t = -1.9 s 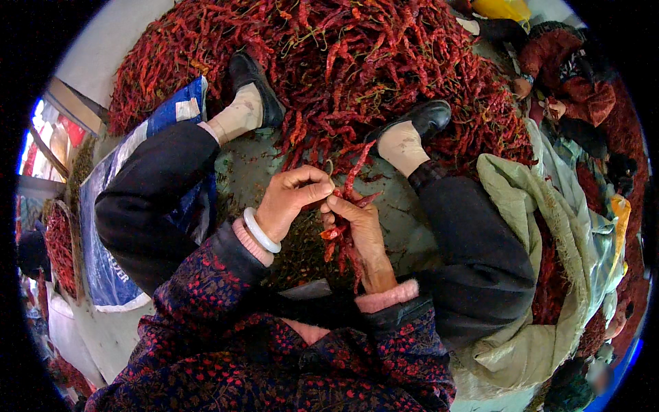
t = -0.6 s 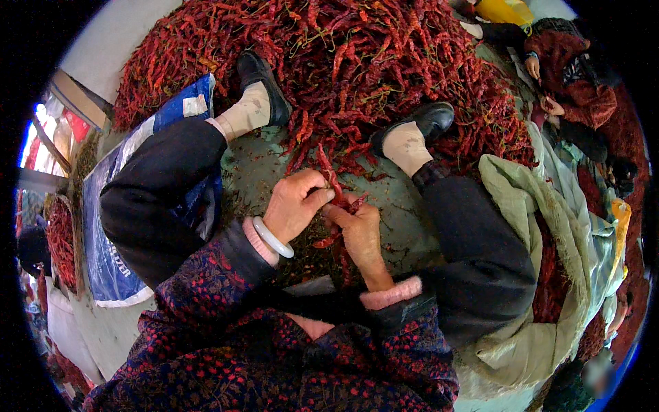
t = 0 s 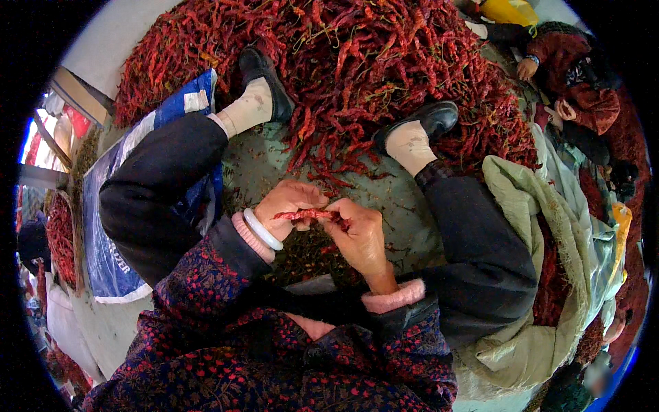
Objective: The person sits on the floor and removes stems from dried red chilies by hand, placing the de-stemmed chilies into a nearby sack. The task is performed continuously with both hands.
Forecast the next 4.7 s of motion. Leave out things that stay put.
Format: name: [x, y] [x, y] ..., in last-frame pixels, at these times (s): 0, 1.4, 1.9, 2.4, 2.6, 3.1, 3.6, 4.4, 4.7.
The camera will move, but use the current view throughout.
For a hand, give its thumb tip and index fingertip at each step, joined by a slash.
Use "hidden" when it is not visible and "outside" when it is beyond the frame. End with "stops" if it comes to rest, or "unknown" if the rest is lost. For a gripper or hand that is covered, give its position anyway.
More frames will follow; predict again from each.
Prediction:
bunch of dried red chilies: [338, 221] [352, 222] [351, 221] [329, 219] [325, 225] [357, 218] [341, 241] [330, 227] [325, 227]
left hand: [321, 197]/[317, 206] [323, 208]/[330, 201] [325, 206]/[320, 206] [309, 211]/[315, 217] [305, 215]/[311, 221] [298, 202]/[294, 202] [303, 216]/[303, 212] [297, 227]/[300, 221] [299, 232]/[303, 226]
right hand: [322, 217]/[331, 213] [341, 206]/[336, 211] [340, 205]/[338, 209] [325, 224]/[330, 216] [323, 231]/[327, 220] [347, 200]/[343, 202] [332, 213]/[326, 213] [317, 229]/[319, 219] [312, 231]/[316, 222]

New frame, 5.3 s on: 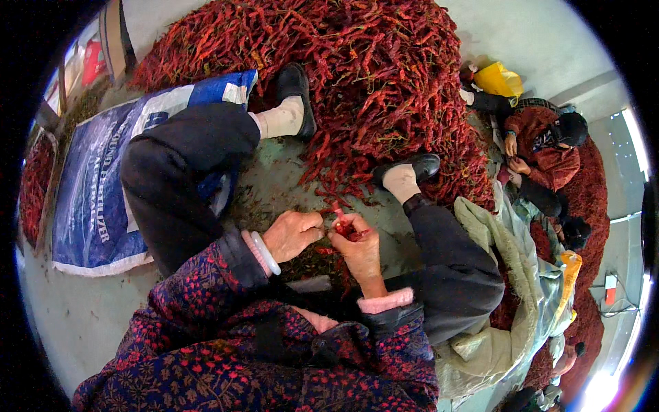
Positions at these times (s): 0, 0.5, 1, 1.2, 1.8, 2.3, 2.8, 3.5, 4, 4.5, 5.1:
bunch of dried red chilies: [344, 230] [321, 232] [338, 230] [338, 236] [338, 237] [339, 238] [313, 233] [348, 237] [410, 227] [414, 221] [413, 222]
left hand: [319, 234]/[317, 233] [310, 234]/[310, 237] [311, 233]/[310, 237] [311, 233]/[310, 233] [315, 230]/[313, 230] [317, 227]/[314, 226] [300, 230]/[300, 230] [311, 203]/[310, 200] [380, 182]/[392, 177] [386, 191]/[407, 186] [393, 200]/[399, 197]
right hand: [331, 233]/[335, 226] [321, 234]/[322, 224] [323, 231]/[327, 226] [325, 230]/[328, 226] [325, 230]/[329, 223] [328, 228]/[331, 224] [316, 235]/[318, 225] [347, 212]/[345, 213] [414, 197]/[405, 197] [409, 197]/[405, 194] [404, 203]/[409, 200]

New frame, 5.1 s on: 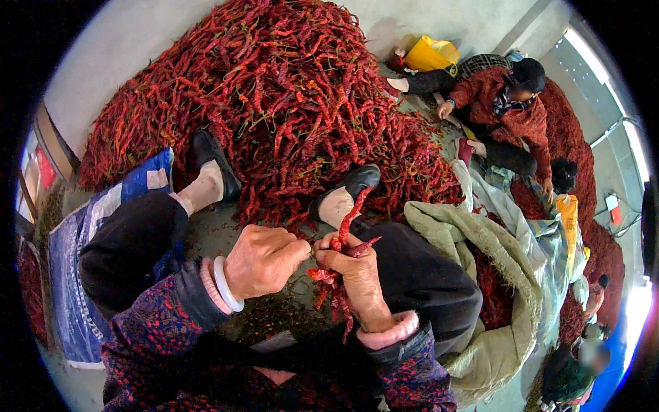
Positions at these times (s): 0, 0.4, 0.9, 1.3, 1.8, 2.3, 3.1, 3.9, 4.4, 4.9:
bunch of dried red chilies: [336, 268] [331, 254] [375, 253] [363, 270] [360, 276] [343, 276] [320, 277] [324, 277] [369, 262] [389, 261]
red chili with curved stem: hidden hidden hidden hidden [266, 267] [270, 264] [277, 249] stops
left hand: [300, 255]/[301, 253] [309, 251]/[310, 248] [302, 275]/[301, 280] [280, 263]/[282, 270] [286, 321]/[293, 315] [262, 268]/[258, 258] [271, 261]/[272, 271] [277, 268]/[278, 278] [273, 264]/[274, 275] [270, 264]/[272, 275]
right hand: [319, 251]/[323, 246] [324, 253]/[327, 246] [382, 226]/[377, 218] [365, 243]/[363, 236] [370, 239]/[367, 238] [346, 240]/[349, 252] [314, 253]/[314, 248] [321, 248]/[312, 246] [379, 234]/[376, 232] [403, 235]/[402, 237]

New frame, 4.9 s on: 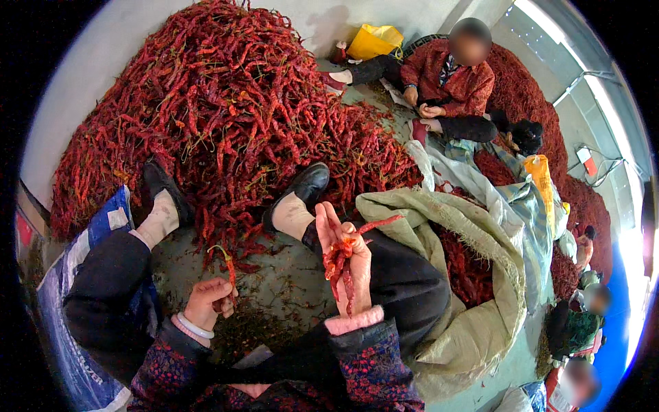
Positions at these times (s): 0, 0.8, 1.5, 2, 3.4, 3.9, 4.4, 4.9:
bunch of dried red chilies: [340, 260] [276, 285] [264, 305] [259, 308] [278, 300] [273, 297] [264, 295] [258, 303]
red chili with curved stem: [231, 272] [254, 278] hidden hidden hidden hidden hidden hidden
slender dried red chili: hidden hidden hidden hidden [239, 265] [236, 262] [248, 281] hidden
left hand: [227, 283]/[232, 293] [252, 292]/[256, 301] [238, 303]/[237, 295] [236, 311]/[235, 306] [230, 269]/[232, 257] [230, 273]/[235, 280] [239, 285]/[241, 289] [239, 286]/[237, 290]
right hand: [349, 230]/[349, 232] [256, 272]/[257, 261] [252, 306]/[248, 296] [250, 305]/[252, 299] [270, 266]/[274, 271] [266, 264]/[265, 266] [253, 275]/[253, 271] [242, 295]/[243, 286]

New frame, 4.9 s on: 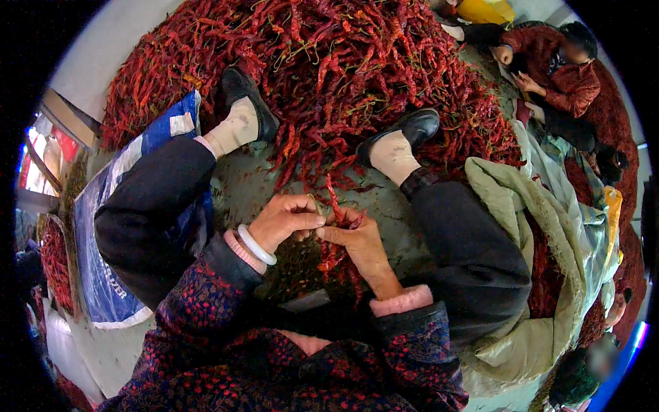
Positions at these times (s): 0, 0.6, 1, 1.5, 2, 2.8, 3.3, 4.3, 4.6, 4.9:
bunch of dried red chilies: [338, 245] [334, 252] [330, 259] [328, 271] [326, 264] [327, 269] [323, 297] [353, 257] [348, 254] [340, 247]
small dried red chili: hidden hidden hidden hidden hidden hidden hidden [333, 194] [330, 198] [330, 216]
left hand: [321, 220]/[316, 224] [321, 231]/[315, 230] [316, 239]/[311, 237] [312, 251]/[312, 246] [312, 232]/[311, 233] [304, 227]/[311, 226] [289, 267]/[293, 267] [322, 209]/[327, 201] [321, 207]/[320, 200] [324, 226]/[320, 220]
right hand: [322, 231]/[324, 221] [323, 242]/[323, 239] [316, 249]/[318, 243] [309, 257]/[307, 252] [312, 249]/[312, 244] [307, 257]/[305, 251] [295, 288]/[294, 288] [353, 215]/[356, 227] [351, 215]/[352, 219] [338, 217]/[342, 216]

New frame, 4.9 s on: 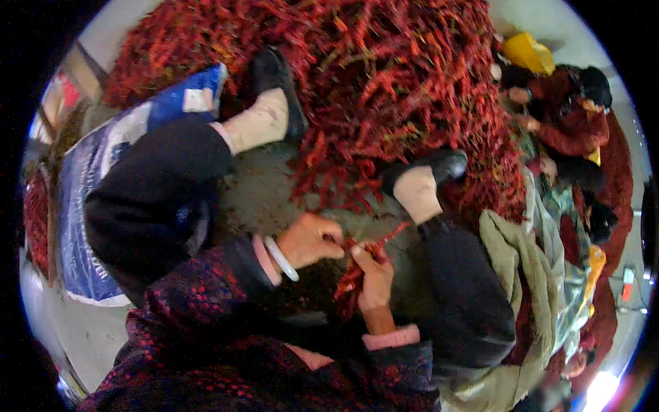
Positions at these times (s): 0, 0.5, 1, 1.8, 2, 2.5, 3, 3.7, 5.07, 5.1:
bunch of dried red chilies: [353, 278] [371, 260] [356, 280] [342, 287] [344, 292] [347, 281] [345, 294] [322, 352] [355, 293] [355, 292]
left hand: [342, 254]/[337, 246] [355, 252]/[349, 249] [350, 251]/[347, 246] [341, 268]/[333, 259] [337, 264]/[329, 271] [331, 229]/[335, 239] [330, 241]/[341, 244] [302, 337]/[311, 342] [312, 211]/[306, 197] [314, 208]/[307, 193]
right hand: [357, 248]/[361, 248] [352, 261]/[355, 246] [347, 260]/[348, 249] [330, 276]/[333, 270] [332, 283]/[336, 278] [336, 263]/[336, 259] [328, 275]/[326, 274] [300, 348]/[294, 346] [357, 262]/[357, 259] [356, 260]/[357, 258]

